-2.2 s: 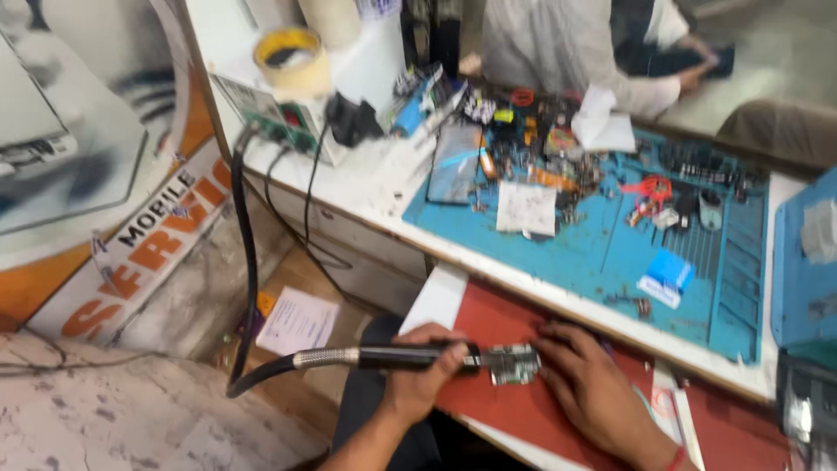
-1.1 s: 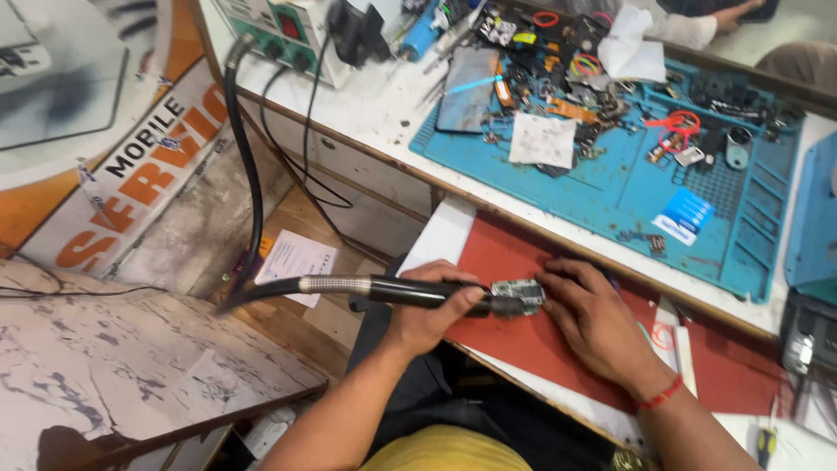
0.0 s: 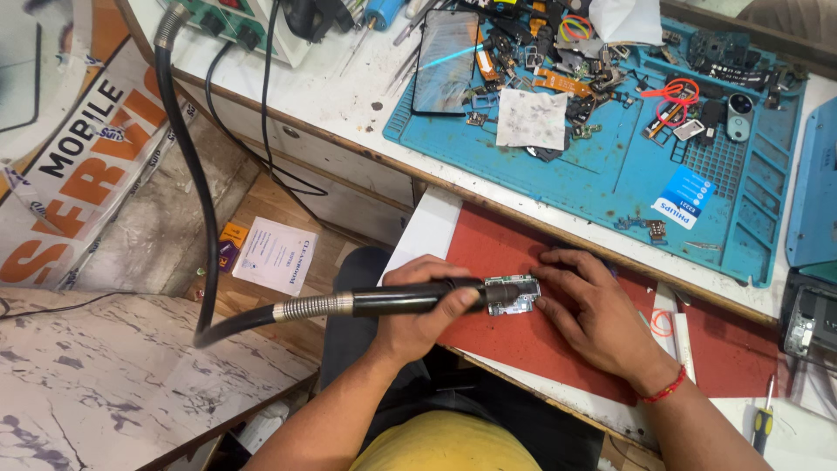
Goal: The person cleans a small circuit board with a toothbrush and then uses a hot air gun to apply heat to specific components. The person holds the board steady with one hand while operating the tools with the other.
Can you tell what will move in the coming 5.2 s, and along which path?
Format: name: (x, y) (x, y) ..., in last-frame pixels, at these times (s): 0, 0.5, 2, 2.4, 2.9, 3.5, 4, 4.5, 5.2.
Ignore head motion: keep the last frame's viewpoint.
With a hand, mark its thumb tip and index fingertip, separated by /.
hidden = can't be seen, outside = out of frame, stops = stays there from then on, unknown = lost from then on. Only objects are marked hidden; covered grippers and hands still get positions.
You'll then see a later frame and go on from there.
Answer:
small green circuit board: (511, 294) (513, 289) (514, 290) (514, 291) (512, 287) (520, 294) (523, 295) (522, 297) (528, 293)
left hand: (471, 292)/(465, 277) (473, 300)/(465, 284) (468, 287)/(461, 269) (464, 286)/(459, 270) (475, 303)/(469, 284) (465, 289)/(458, 275) (471, 286)/(464, 274) (468, 312)/(461, 293) (470, 304)/(461, 291)
right hand: (541, 304)/(535, 269) (542, 300)/(534, 266) (541, 300)/(533, 264) (540, 300)/(534, 264) (541, 298)/(534, 264) (548, 303)/(539, 268) (536, 320)/(534, 268) (532, 324)/(533, 279) (543, 319)/(539, 276)

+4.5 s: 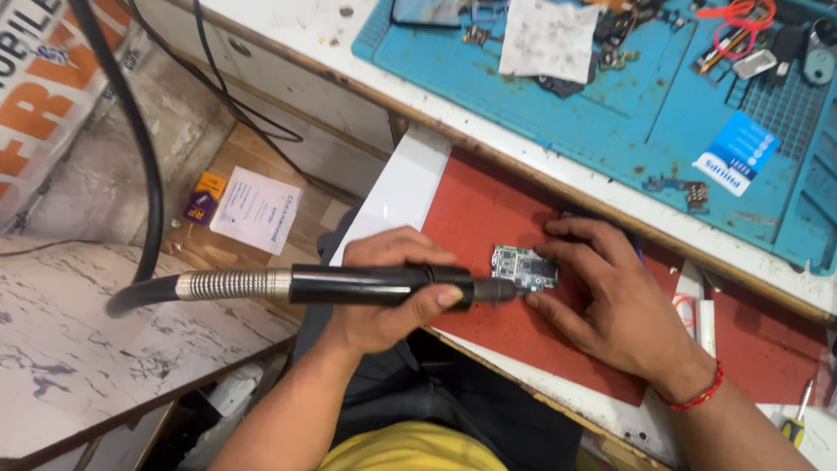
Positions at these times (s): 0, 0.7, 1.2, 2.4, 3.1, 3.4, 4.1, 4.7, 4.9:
left hand: (450, 286)/(444, 260) (453, 276)/(445, 258) (452, 270)/(446, 254) (449, 273)/(440, 242) (454, 274)/(444, 246) (451, 271)/(444, 250) (463, 278)/(449, 241) (470, 295)/(460, 254) (475, 291)/(459, 248)
right hand: (534, 303)/(541, 247) (549, 297)/(548, 243) (550, 296)/(546, 244) (549, 296)/(539, 242) (546, 300)/(536, 247) (543, 299)/(539, 241) (555, 283)/(547, 239) stops

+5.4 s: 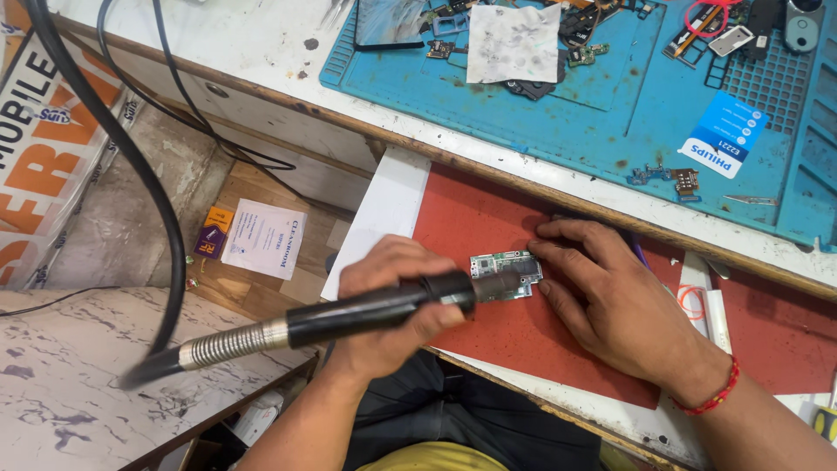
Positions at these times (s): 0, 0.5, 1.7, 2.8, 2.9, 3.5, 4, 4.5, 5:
left hand: (461, 314)/(445, 268) (453, 301)/(437, 258) (457, 298)/(442, 265) (451, 293)/(433, 261) (459, 315)/(441, 275) (453, 296)/(434, 259) (455, 296)/(437, 260) (464, 318)/(449, 274) (460, 312)/(444, 274)

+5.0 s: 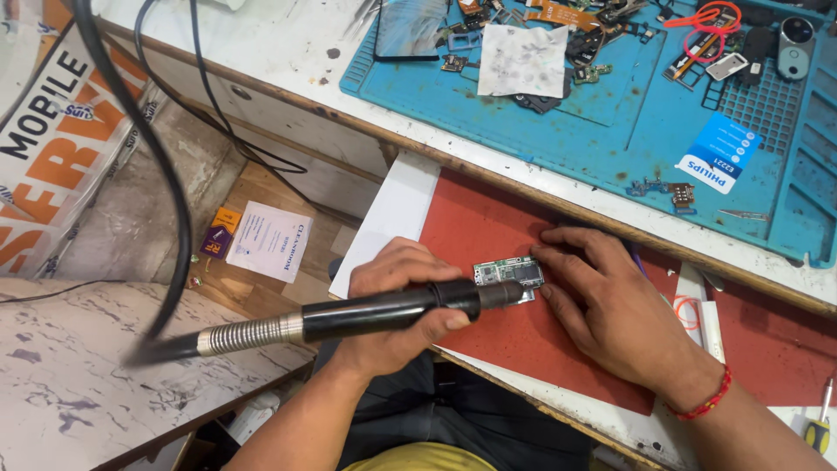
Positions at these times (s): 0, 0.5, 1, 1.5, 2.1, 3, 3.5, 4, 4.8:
black hot air gun handpiece: (369, 314) (361, 308) (364, 309) (354, 316) (336, 294) (354, 304) (350, 307) (325, 286) (330, 297)
small green circuit board: (507, 276) (510, 275) (507, 278) (513, 275) (513, 266) (514, 273) (524, 271) (520, 276) (519, 280)
left hand: (462, 308)/(449, 273) (456, 310)/(446, 272) (459, 303)/(444, 268) (450, 308)/(435, 268) (431, 295)/(427, 260) (443, 297)/(433, 263) (439, 292)/(432, 266) (417, 282)/(413, 259) (425, 292)/(412, 260)
right hand: (547, 293)/(535, 250) (546, 294)/(536, 252) (546, 297)/(533, 253) (548, 293)/(544, 251) (550, 279)/(547, 245) (548, 289)/(543, 245) (542, 302)/(541, 247) (545, 307)/(532, 252) (546, 310)/(531, 255)

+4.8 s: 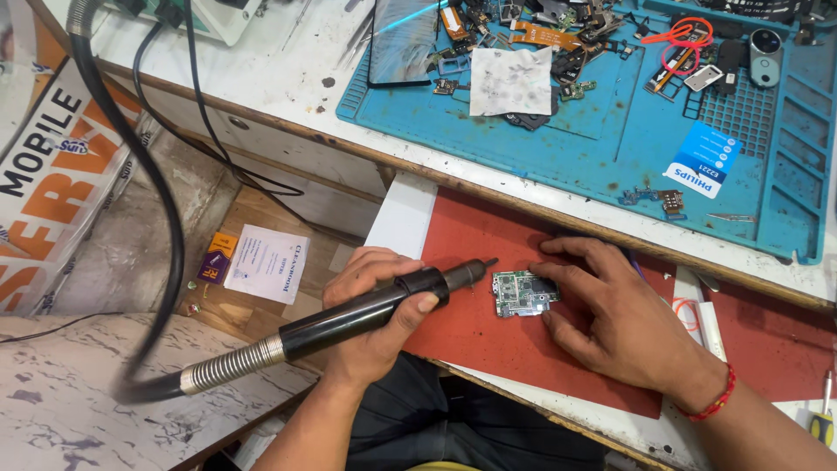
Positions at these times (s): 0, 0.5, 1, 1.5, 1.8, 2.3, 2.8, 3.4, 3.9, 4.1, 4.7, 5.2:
black hot air gun handpiece: (347, 321) (349, 328) (366, 348) (381, 322) (398, 296) (404, 298) (387, 313) (417, 322) (433, 312) (362, 315) (393, 294) (345, 326)
small green circuit board: (524, 293) (519, 290) (519, 307) (529, 291) (530, 289) (533, 284) (535, 279) (568, 276) (568, 265) (560, 264) (535, 260) (517, 296)
left hand: (439, 310)/(423, 279) (443, 323)/(430, 290) (448, 339)/(433, 310) (458, 316)/(455, 297) (454, 279)/(462, 272) (460, 277)/(468, 268) (455, 304)/(446, 283) (475, 322)/(465, 299) (480, 295)/(485, 286) (474, 287)/(476, 287) (461, 287)/(451, 268) (431, 301)/(414, 279)
right hand: (553, 321)/(535, 268) (545, 319)/(536, 262) (550, 319)/(538, 279) (570, 291)/(559, 278) (543, 247)/(546, 228) (560, 266)/(553, 256) (570, 275)/(558, 261) (595, 263)/(584, 250) (591, 246)/(580, 234) (579, 229)/(572, 217) (569, 254)/(560, 242) (559, 307)/(541, 263)

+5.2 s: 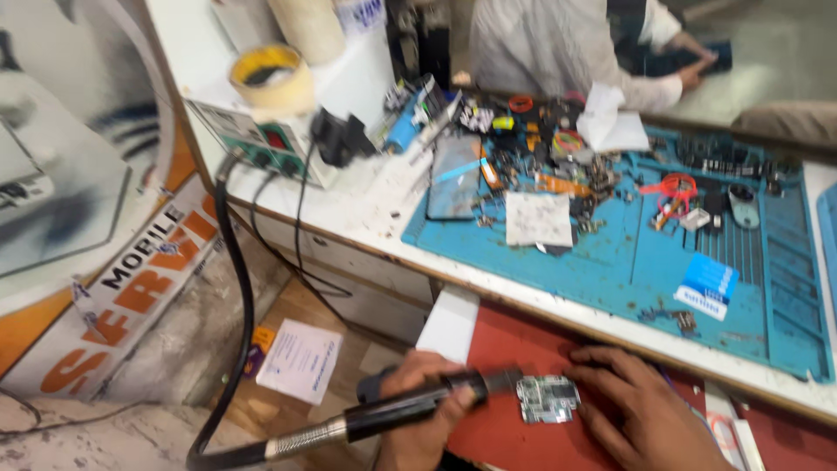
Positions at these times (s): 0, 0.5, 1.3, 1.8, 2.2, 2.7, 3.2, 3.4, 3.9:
black hot air gun handpiece: (399, 409) (409, 411) (403, 401) (408, 396) (419, 404) (412, 403) (408, 399) (410, 403) (429, 442)
left hand: (475, 391)/(458, 373) (487, 408)/(474, 383) (478, 388)/(464, 372) (486, 384)/(469, 360) (500, 416)/(488, 385) (490, 406)/(478, 376) (484, 392)/(468, 371) (490, 397)/(473, 375) (518, 440)/(489, 392)
right hand: (586, 412)/(566, 368) (585, 412)/(565, 367) (577, 410)/(560, 369) (573, 411)/(560, 374) (575, 412)/(563, 374) (575, 412)/(560, 374) (574, 414)/(562, 372) (575, 415)/(562, 373) (547, 451)/(553, 371)

